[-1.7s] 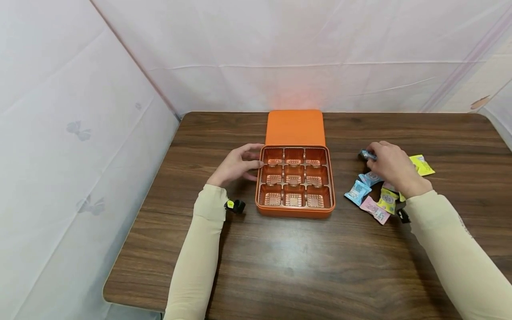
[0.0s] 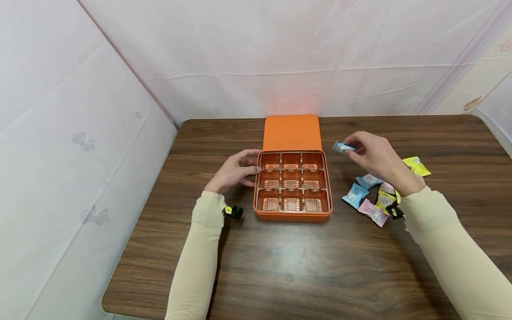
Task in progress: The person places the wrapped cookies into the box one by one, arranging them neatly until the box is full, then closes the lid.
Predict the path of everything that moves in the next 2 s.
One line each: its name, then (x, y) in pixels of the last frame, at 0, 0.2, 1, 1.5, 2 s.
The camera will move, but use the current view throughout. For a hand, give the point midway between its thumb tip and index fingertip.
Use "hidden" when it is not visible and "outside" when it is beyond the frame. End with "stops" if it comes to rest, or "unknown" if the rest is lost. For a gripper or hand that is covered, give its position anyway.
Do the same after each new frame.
blue wrapped cookie: (344, 147) (340, 147) (327, 149) (317, 153) (307, 157)
right hand: (340, 149) (337, 149) (324, 151) (314, 155) (304, 159)

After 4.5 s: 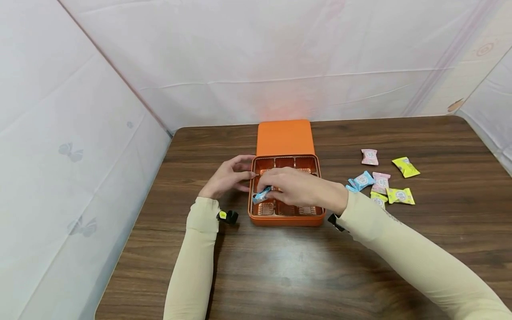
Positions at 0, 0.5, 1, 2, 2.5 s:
blue wrapped cookie: (262, 195) (261, 199) (261, 202) (267, 208) (268, 210)
right hand: (256, 198) (254, 202) (256, 204) (260, 207) (268, 203)

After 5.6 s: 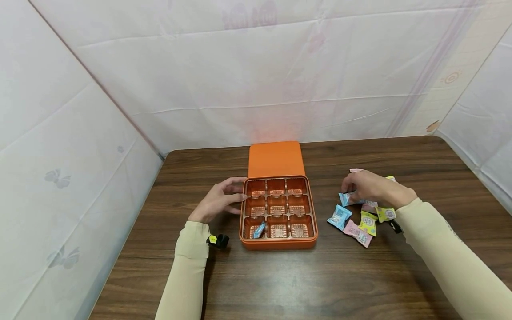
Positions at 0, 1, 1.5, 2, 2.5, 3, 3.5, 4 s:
blue wrapped cookie: (350, 198) (344, 191) (339, 185) (334, 182) (329, 180) (322, 180) (316, 182) (311, 184)
right hand: (340, 199) (335, 191) (331, 185) (327, 183) (321, 181) (314, 181) (309, 182) (303, 185)

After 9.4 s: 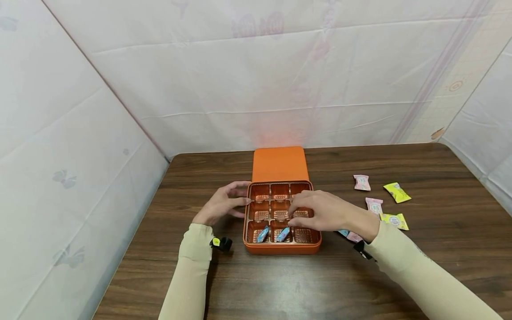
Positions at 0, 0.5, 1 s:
right hand: (283, 221) (300, 207) (304, 202)

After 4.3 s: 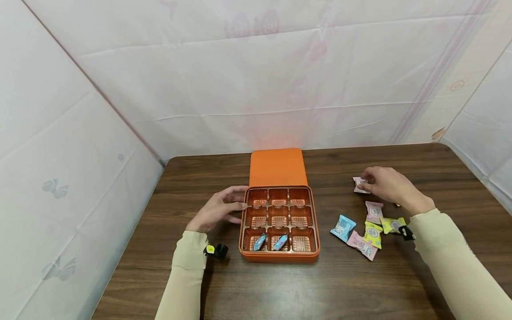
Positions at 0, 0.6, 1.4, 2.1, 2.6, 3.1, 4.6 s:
pink wrapped cookie: (362, 185) (360, 184) (357, 182) (357, 180) (357, 180) (353, 177) (325, 174)
right hand: (356, 183) (355, 188) (356, 183) (356, 182) (355, 181) (347, 177) (319, 176)

